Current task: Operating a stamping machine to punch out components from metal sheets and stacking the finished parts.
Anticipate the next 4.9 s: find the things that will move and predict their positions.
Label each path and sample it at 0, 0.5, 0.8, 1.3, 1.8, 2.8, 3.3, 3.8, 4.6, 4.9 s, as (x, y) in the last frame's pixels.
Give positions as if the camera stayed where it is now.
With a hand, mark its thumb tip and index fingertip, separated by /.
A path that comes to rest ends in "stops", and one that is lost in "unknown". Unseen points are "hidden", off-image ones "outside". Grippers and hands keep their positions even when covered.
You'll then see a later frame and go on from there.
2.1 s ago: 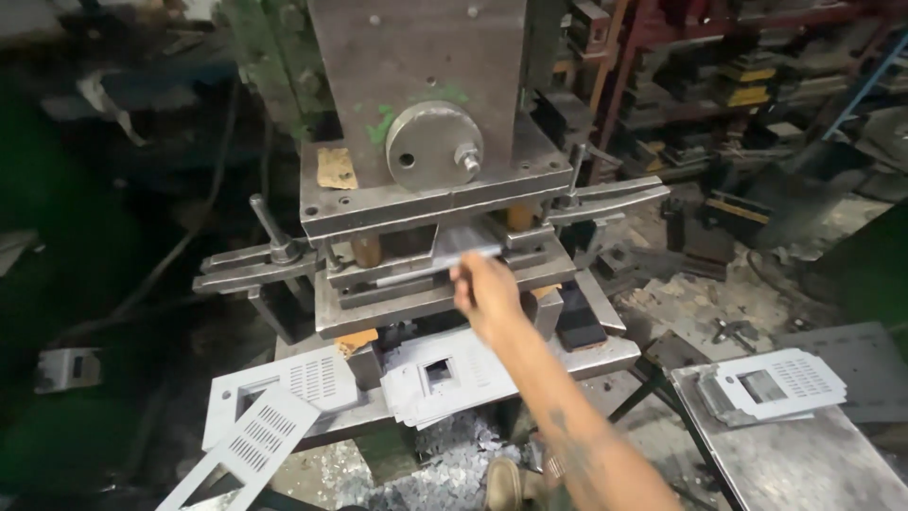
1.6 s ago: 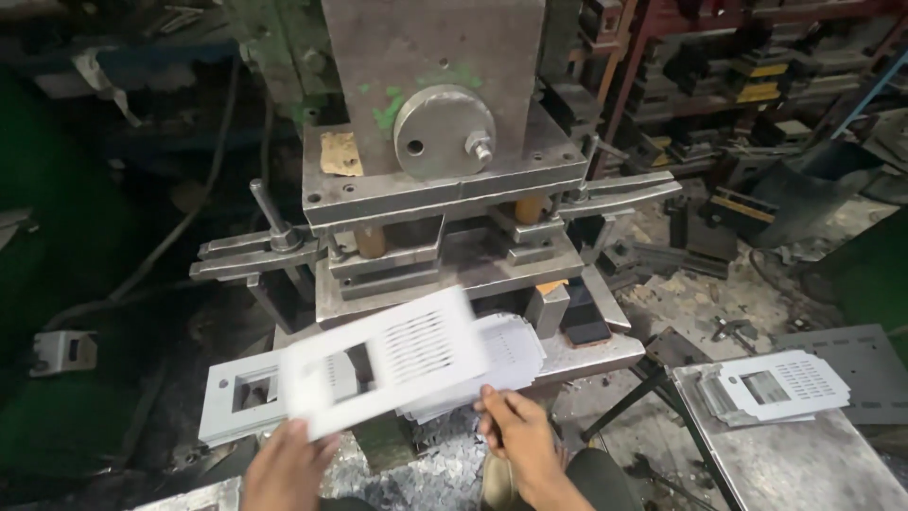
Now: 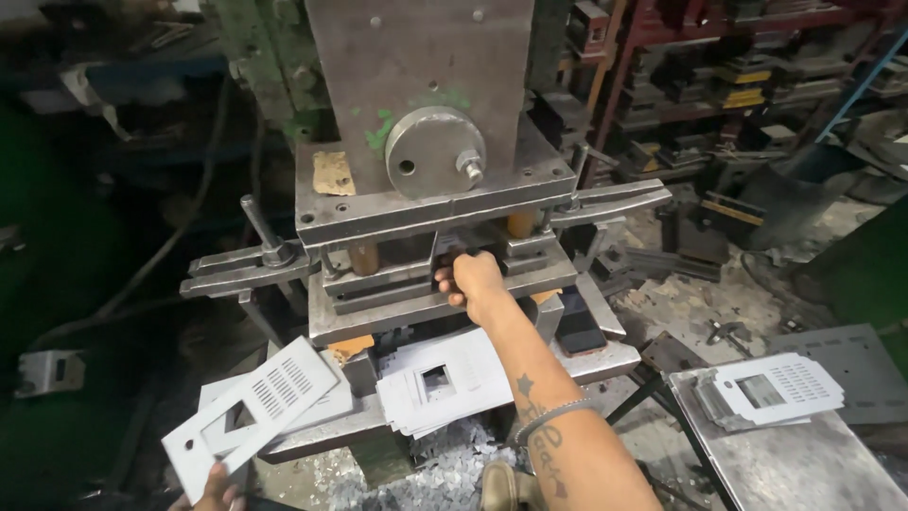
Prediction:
white slotted metal plate: (454, 247) (449, 250) (458, 325) (451, 374) (451, 374) (451, 374) (451, 374) hidden hidden hidden
white slotted metal plate: hidden hidden hidden (449, 303) (453, 243) (453, 249) (453, 247) (454, 370) stops
white slotted metal plate: hidden (271, 398) (271, 398) (271, 398) (271, 398) (285, 418) (288, 423) (347, 359) (452, 243) (455, 245)
right hand: (457, 262)/(445, 262) (454, 260)/(444, 258) (494, 349)/(491, 363) (470, 338)/(460, 347) (461, 259)/(447, 261) (453, 251)/(448, 263) (465, 257)/(455, 253) (498, 387)/(491, 399) (455, 256)/(446, 255) (458, 259)/(451, 255)

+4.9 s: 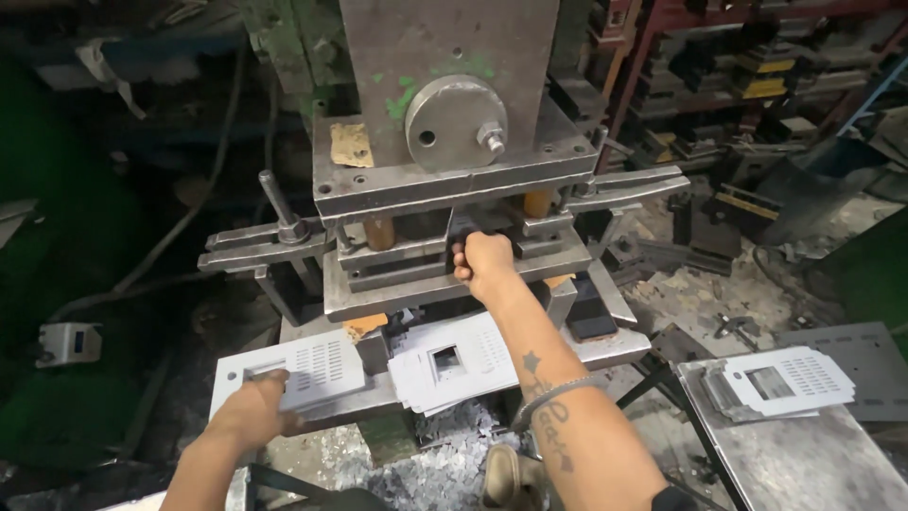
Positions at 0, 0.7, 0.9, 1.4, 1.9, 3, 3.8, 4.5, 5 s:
white slotted metal plate: (467, 227) (467, 226) (469, 230) (470, 234) (465, 358) stops
white slotted metal plate: (288, 376) (288, 376) (288, 376) (288, 376) (280, 364) (285, 382) (449, 339) (468, 233) (469, 228)
left hand: (296, 417)/(282, 370) (270, 406)/(285, 364) (270, 407)/(285, 365) (264, 409)/(281, 370) (248, 398)/(256, 375) (256, 431)/(257, 412) (382, 405)/(378, 357) (282, 410)/(294, 373) (276, 403)/(297, 374)
right hand: (469, 243)/(461, 238) (471, 243)/(465, 240) (474, 245)/(467, 240) (475, 247)/(473, 253) (499, 396)/(489, 418) (491, 482)/(485, 496) (458, 355)/(442, 351) (475, 240)/(460, 249) (473, 243)/(462, 243)

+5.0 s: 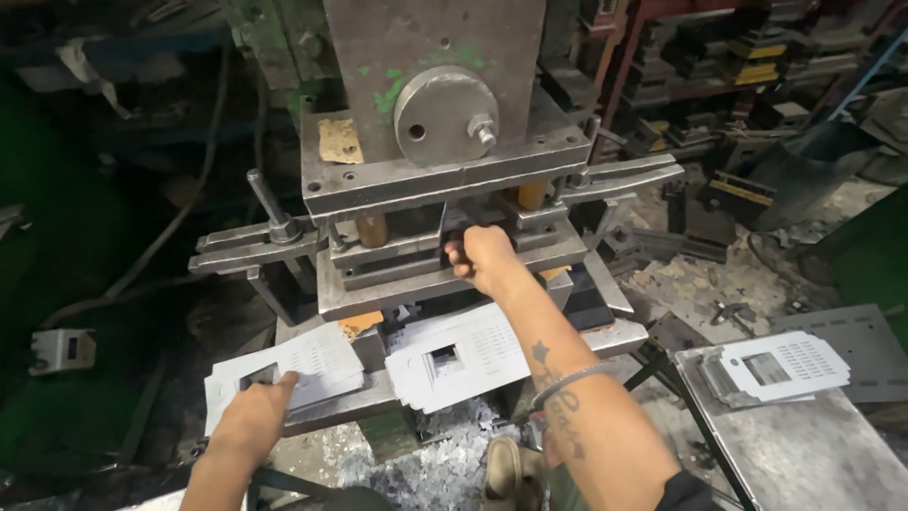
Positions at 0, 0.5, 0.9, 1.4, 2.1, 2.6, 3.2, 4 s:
white slotted metal plate: (463, 223) (459, 221) (462, 225) (469, 325) (456, 352) stops
white slotted metal plate: (285, 372) (285, 372) (285, 372) (286, 366) (324, 360) (472, 270) (479, 260) (461, 222)
left hand: (270, 403)/(291, 373) (268, 407)/(286, 372) (278, 418)/(284, 373) (264, 412)/(270, 372) (339, 428)/(325, 387) (342, 392)/(311, 336) (320, 438)/(293, 368) (324, 439)/(294, 370)
right hand: (467, 238)/(455, 238) (464, 233)/(453, 239) (468, 232)/(456, 232) (509, 341)/(498, 345) (436, 407)/(423, 404) (489, 284)/(477, 286) (492, 281)/(480, 287) (467, 239)/(457, 236)

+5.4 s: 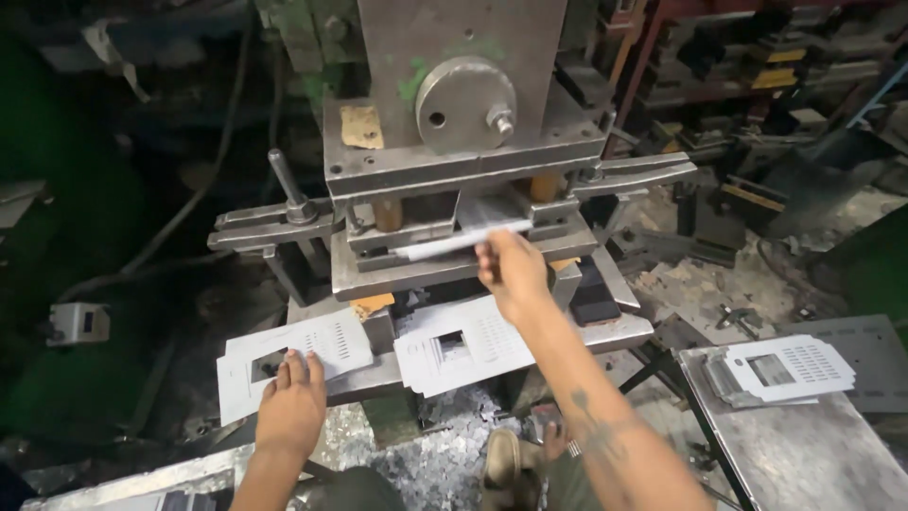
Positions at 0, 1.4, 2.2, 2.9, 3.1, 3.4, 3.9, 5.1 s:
white slotted metal plate: (471, 231) (472, 215) (475, 211) (473, 214) (474, 211) (472, 261) (467, 339) (467, 339)
white slotted metal plate: (294, 356) (294, 356) (294, 356) (294, 356) (294, 356) (294, 356) (293, 349) (473, 210)
left hand: (309, 392)/(307, 357) (331, 420)/(303, 354) (315, 423)/(303, 358) (284, 396)/(306, 353) (283, 390)/(308, 355) (280, 386)/(306, 354) (267, 381)/(284, 356) (326, 407)/(314, 357)
right hand: (493, 241)/(490, 244) (483, 252)/(473, 256) (478, 232)/(469, 229) (479, 229)/(468, 226) (477, 222)/(468, 220) (504, 278)/(501, 286) (486, 400)/(481, 417) (481, 245)/(474, 249)

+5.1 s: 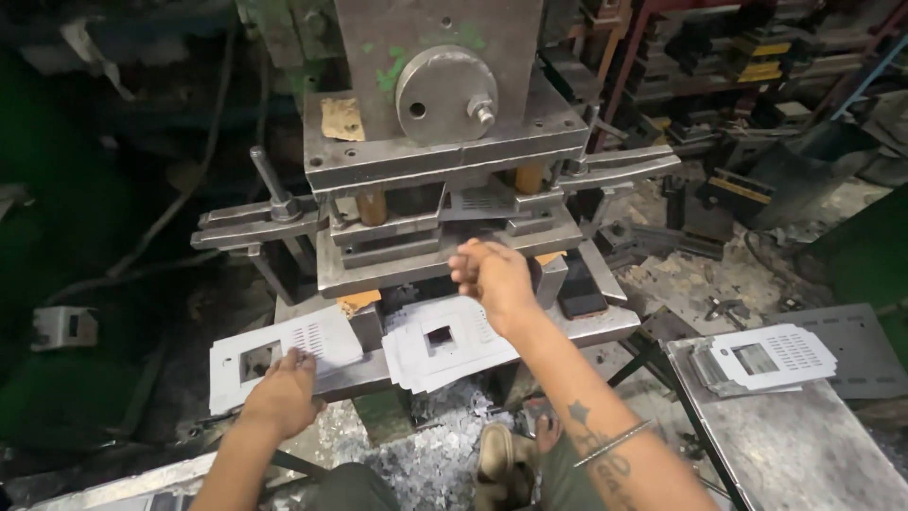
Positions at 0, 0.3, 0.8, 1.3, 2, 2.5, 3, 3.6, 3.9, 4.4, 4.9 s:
white slotted metal plate: (465, 206) (467, 204) (467, 208) (465, 208) (458, 226) (458, 334) stops
white slotted metal plate: (285, 352) (285, 352) (285, 352) (285, 352) (285, 352) (288, 361) (439, 323) (470, 206) stops
left hand: (319, 407)/(307, 357) (316, 406)/(311, 355) (319, 415)/(311, 357) (313, 408)/(309, 358) (306, 392)/(306, 365) (269, 406)/(280, 366) (363, 394)/(340, 335) (318, 418)/(297, 357) (316, 418)/(297, 361) (314, 419)/(298, 362) (307, 414)/(298, 361)
right hand: (474, 241)/(467, 246) (470, 219)/(460, 224) (471, 228)/(463, 226) (468, 229)/(458, 229) (480, 232)/(472, 238) (483, 366)/(471, 382) (492, 324)/(481, 323) (463, 235)/(453, 243) (467, 223)/(456, 227) stops

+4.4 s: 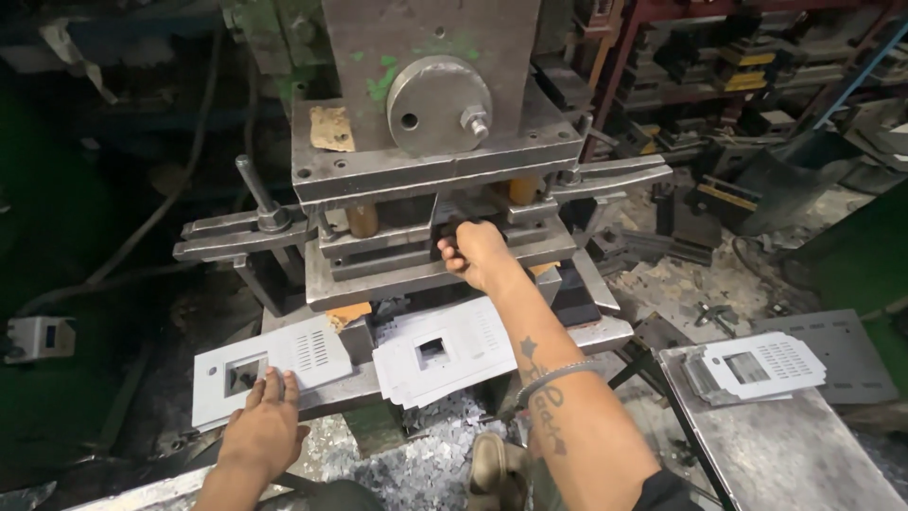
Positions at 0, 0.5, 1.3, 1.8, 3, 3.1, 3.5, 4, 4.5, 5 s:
white slotted metal plate: (454, 213) (455, 214) (453, 338) (451, 342) (451, 342) (451, 342) (451, 342) (451, 342) (451, 342) hidden
white slotted metal plate: (271, 366) (271, 366) (268, 353) (333, 405) (455, 209) (456, 210) (454, 208) (454, 209) (454, 210) (455, 324)
left hand: (303, 432)/(286, 373) (296, 427)/(287, 372) (248, 390)/(265, 368) (348, 459)/(328, 427) (303, 430)/(267, 369) (302, 426)/(266, 368) (297, 428)/(266, 371) (268, 421)/(270, 373) (258, 407)/(270, 373) (245, 403)/(256, 376)
right hand: (457, 234)/(448, 233) (457, 232)/(445, 229) (499, 357)/(485, 379) (424, 425)/(412, 436) (453, 223)/(439, 229) (458, 221)/(446, 226) (453, 230)/(441, 229) (453, 230)/(444, 231) (459, 225)/(452, 219) (491, 355)/(481, 371)

